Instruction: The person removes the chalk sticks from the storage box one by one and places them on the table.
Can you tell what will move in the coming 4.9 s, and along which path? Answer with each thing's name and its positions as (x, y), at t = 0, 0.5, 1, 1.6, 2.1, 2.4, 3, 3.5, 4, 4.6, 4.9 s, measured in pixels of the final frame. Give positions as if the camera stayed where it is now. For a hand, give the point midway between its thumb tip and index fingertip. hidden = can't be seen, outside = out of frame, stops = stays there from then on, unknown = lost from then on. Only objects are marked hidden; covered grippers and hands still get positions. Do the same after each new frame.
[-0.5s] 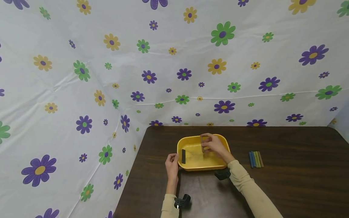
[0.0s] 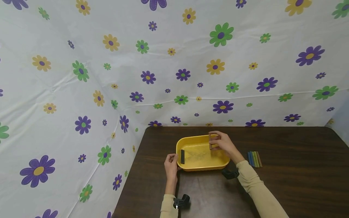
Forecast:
brown chalk stick: (210, 142) (224, 140) (238, 141) (250, 144) (258, 150) (263, 154) (265, 158) (262, 158) stops
right hand: (210, 138) (224, 136) (238, 137) (250, 141) (260, 147) (265, 152) (268, 155) (266, 155) (268, 154) (267, 149) (264, 147)

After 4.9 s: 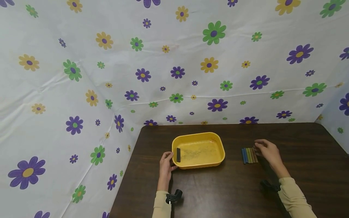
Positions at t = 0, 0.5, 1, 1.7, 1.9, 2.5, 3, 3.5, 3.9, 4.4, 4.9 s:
right hand: (258, 143) (252, 140) (238, 139) (221, 137) (215, 137) (205, 139) (198, 143) (192, 146) (188, 147) (185, 150) (181, 151)

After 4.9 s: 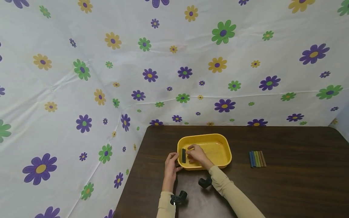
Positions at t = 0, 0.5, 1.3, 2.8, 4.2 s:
black chalk stick: (185, 156) (185, 156) (184, 155) (195, 144) (226, 139)
right hand: (187, 152) (184, 152) (182, 154) (195, 141) (226, 133)

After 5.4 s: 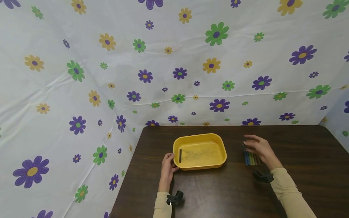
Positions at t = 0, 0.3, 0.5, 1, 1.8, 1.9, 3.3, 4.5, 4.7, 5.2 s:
black chalk stick: (245, 147) (249, 150) (253, 152) (260, 156) (260, 156) (260, 156) hidden (259, 158) stops
right hand: (245, 139) (249, 142) (252, 144) (260, 149) (264, 151) (264, 151) (241, 135) (191, 139) (188, 141) (185, 148)

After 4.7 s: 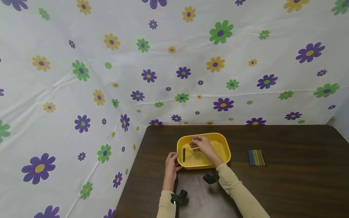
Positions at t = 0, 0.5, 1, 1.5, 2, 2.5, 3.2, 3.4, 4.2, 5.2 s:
black chalk stick: (184, 155) (184, 155) (184, 155) (184, 155) (181, 155) (184, 153) (212, 137) (218, 136) (237, 135) (257, 145)
right hand: (192, 141) (189, 147) (184, 148) (183, 150) (181, 154) (184, 152) (213, 133) (219, 131) (239, 131) (258, 139)

